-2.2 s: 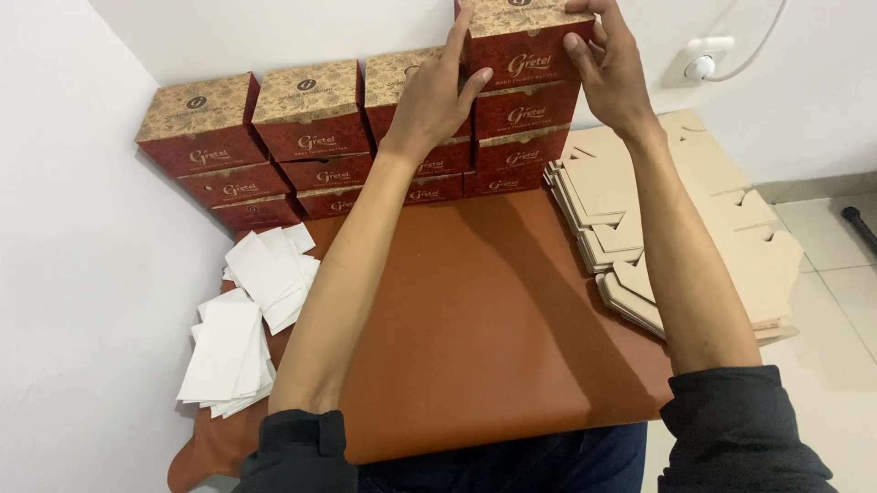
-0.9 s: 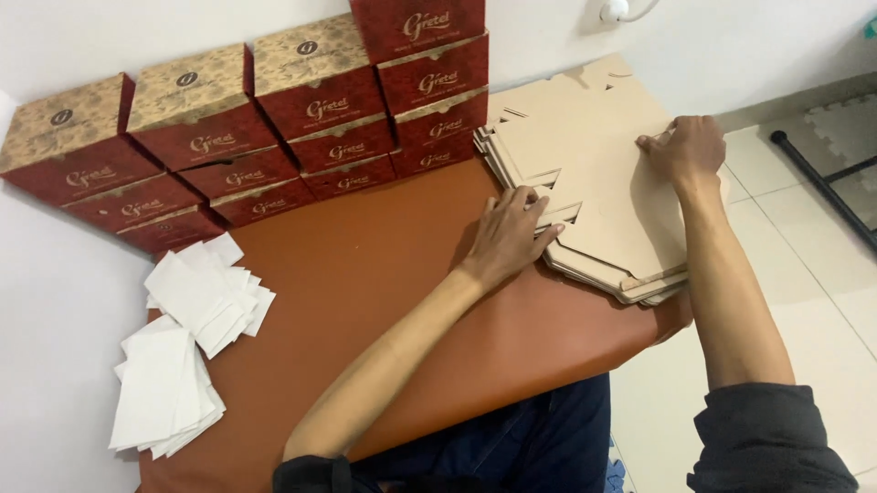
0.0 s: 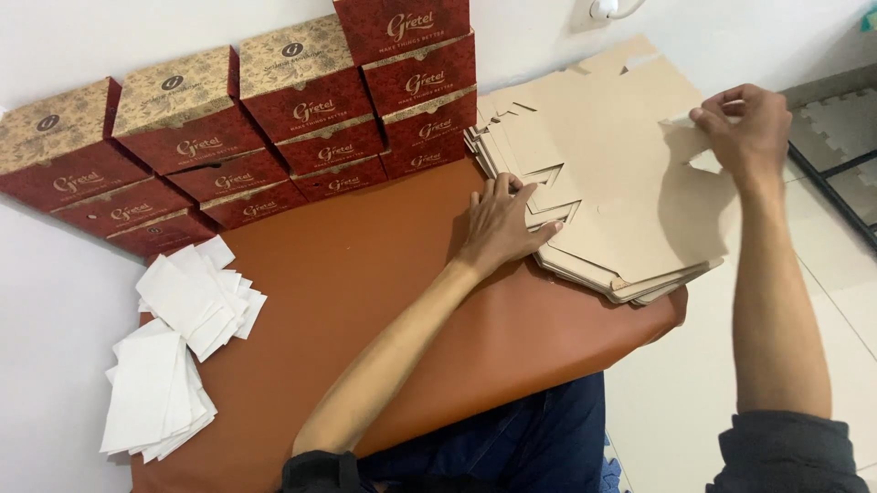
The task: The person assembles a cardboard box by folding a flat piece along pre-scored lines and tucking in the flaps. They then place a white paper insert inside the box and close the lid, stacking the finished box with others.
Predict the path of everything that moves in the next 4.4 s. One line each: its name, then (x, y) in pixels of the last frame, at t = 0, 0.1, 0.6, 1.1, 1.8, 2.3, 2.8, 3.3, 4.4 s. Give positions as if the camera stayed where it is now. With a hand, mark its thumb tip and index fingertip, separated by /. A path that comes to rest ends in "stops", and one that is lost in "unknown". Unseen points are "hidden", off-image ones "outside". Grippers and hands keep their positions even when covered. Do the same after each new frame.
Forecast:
flat die-cut cardboard box blank: (612, 167) (624, 164) (613, 206) (462, 302) (388, 303) stops
left hand: (558, 227)/(535, 188) (560, 224)/(536, 193) (520, 203)/(522, 196) (386, 324)/(386, 298) (324, 332)/(319, 314) (338, 336)/(322, 314) (358, 334)/(338, 309) (358, 334)/(335, 310) (375, 379)/(347, 352)
right hand: (693, 111)/(709, 107) (706, 113)/(715, 115) (724, 168)/(734, 173) (549, 283)/(553, 263) (456, 280)/(453, 272) (483, 320)/(498, 297) (474, 350)/(483, 312) (424, 387)/(421, 339) (414, 361)/(426, 343)

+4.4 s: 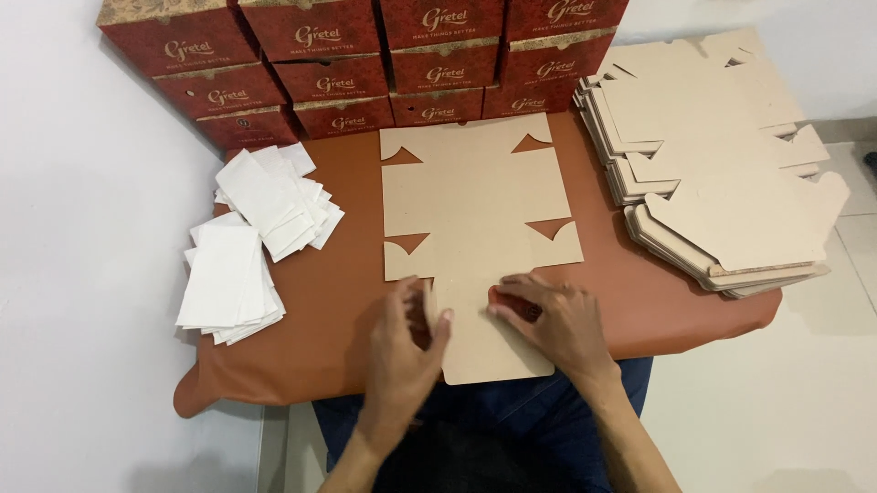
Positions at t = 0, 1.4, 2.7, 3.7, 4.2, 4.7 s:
left hand: (449, 314)/(421, 283) (424, 324)/(427, 293) (479, 357)/(470, 350) (478, 349)/(474, 350) (434, 309)/(442, 301) (417, 273)/(397, 238)
right hand: (486, 306)/(498, 291) (540, 299)/(540, 263) (504, 352)/(509, 308) (514, 268)/(512, 234) (502, 274)/(493, 253) (494, 279)/(492, 252)

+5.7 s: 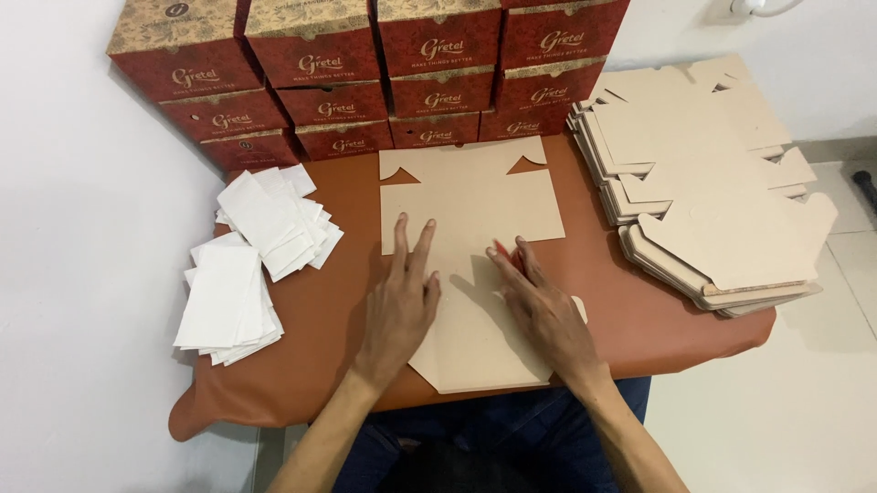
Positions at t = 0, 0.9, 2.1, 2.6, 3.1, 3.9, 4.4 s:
flat die-cut cardboard box blank: (473, 257) (476, 259) (466, 211) (464, 214) (462, 213) (463, 216) (468, 208)
left hand: (433, 279)/(436, 220) (363, 363)/(416, 317) (396, 195)/(395, 187) (398, 224)/(376, 202) (442, 211)/(417, 169) (422, 219)/(393, 159) (414, 204)/(415, 191)
right hand: (499, 292)/(481, 248) (596, 351)/(549, 301) (534, 179)/(547, 167) (512, 205)/(529, 173) (483, 210)/(492, 186) (493, 219)/(498, 177) (526, 195)/(527, 174)

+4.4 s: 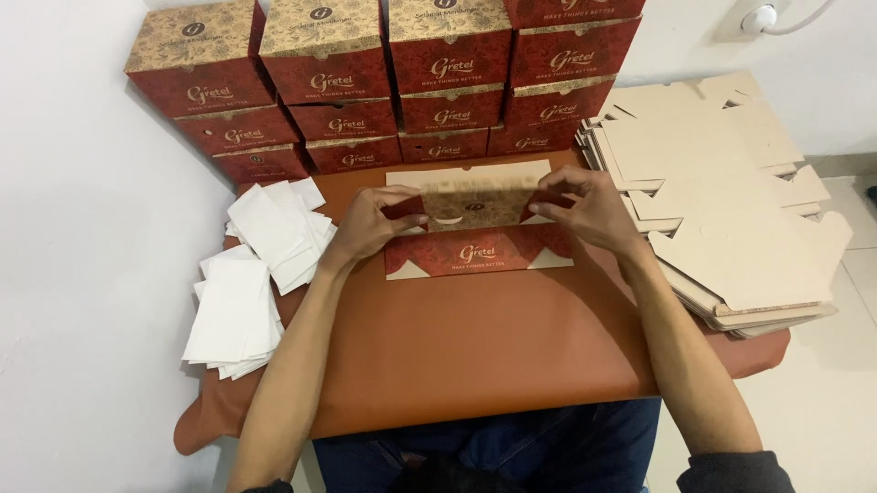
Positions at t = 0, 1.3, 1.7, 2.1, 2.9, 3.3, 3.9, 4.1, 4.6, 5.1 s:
flat die-cut cardboard box blank: (477, 223) (475, 236) (475, 236) (479, 239) (475, 276) (455, 256) (469, 242) stops
left hand: (423, 219)/(424, 207) (498, 276)/(484, 245) (483, 283)/(492, 249) (495, 280)/(502, 249) (486, 294)/(475, 270) (439, 251)/(453, 248) (470, 254)/(478, 240) (475, 256)/(480, 237) stops
right hand: (535, 211)/(537, 191) (511, 220)/(495, 221) (503, 219)/(481, 199) (497, 214)/(493, 204) (511, 239)/(515, 229) (506, 278)/(520, 268) (520, 280)/(512, 265) (543, 272)/(557, 249) (544, 288)/(552, 247) (472, 325)/(475, 281)

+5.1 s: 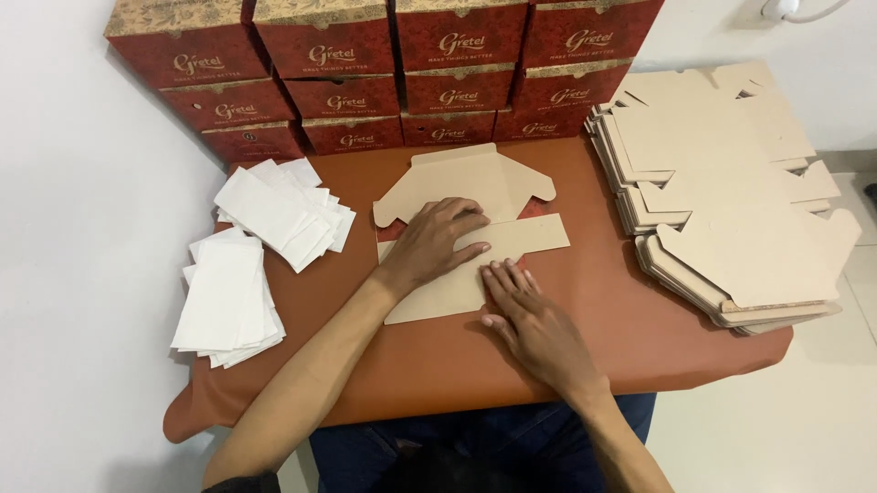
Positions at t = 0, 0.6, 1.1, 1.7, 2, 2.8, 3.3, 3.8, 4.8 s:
left hand: (485, 247)/(487, 226) (480, 248)/(488, 226) (474, 236)/(488, 212) (403, 248)/(401, 237) (392, 296)/(378, 273) (482, 336)/(461, 290) (449, 308)/(433, 260) (427, 318)/(407, 280) (409, 269)/(438, 246)
right hand: (476, 318)/(480, 272) (501, 294)/(484, 281) (497, 294)/(484, 282) (491, 299)/(480, 284) (492, 296)/(480, 284) (498, 304)/(483, 280) (514, 294)/(514, 248) (533, 292)/(539, 252) (523, 257)/(531, 246)

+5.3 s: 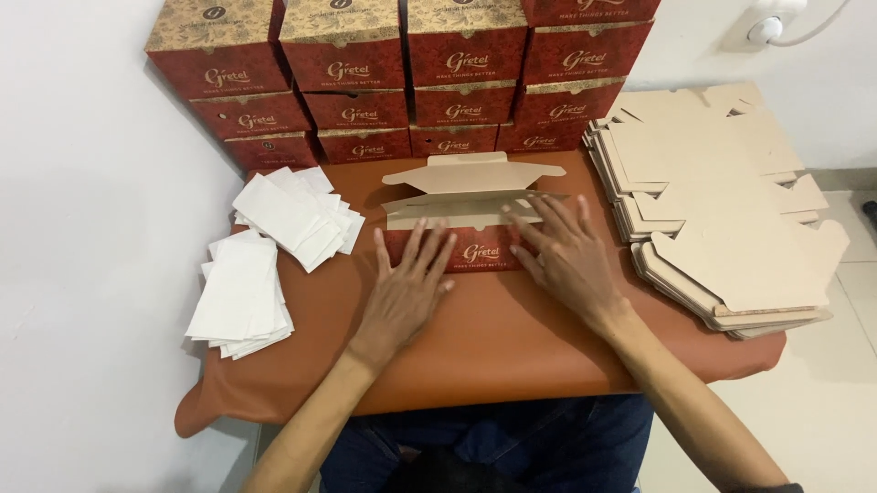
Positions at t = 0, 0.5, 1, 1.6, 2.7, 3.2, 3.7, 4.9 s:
flat die-cut cardboard box blank: (476, 219) (476, 220) (477, 219) (481, 244) (484, 267) stops
left hand: (454, 278)/(457, 236) (468, 304)/(465, 255) (468, 301)/(463, 257) (483, 330)/(473, 296) (471, 342)/(475, 323) (471, 343)/(473, 323) (470, 366)/(474, 322) (451, 318)/(451, 288)
right hand: (508, 242)/(508, 216) (488, 274)/(480, 245) (486, 270)/(481, 250) (520, 250)/(520, 249) (548, 290)/(554, 245) (545, 283)/(549, 227) (552, 312)/(536, 228) (497, 301)/(494, 268)

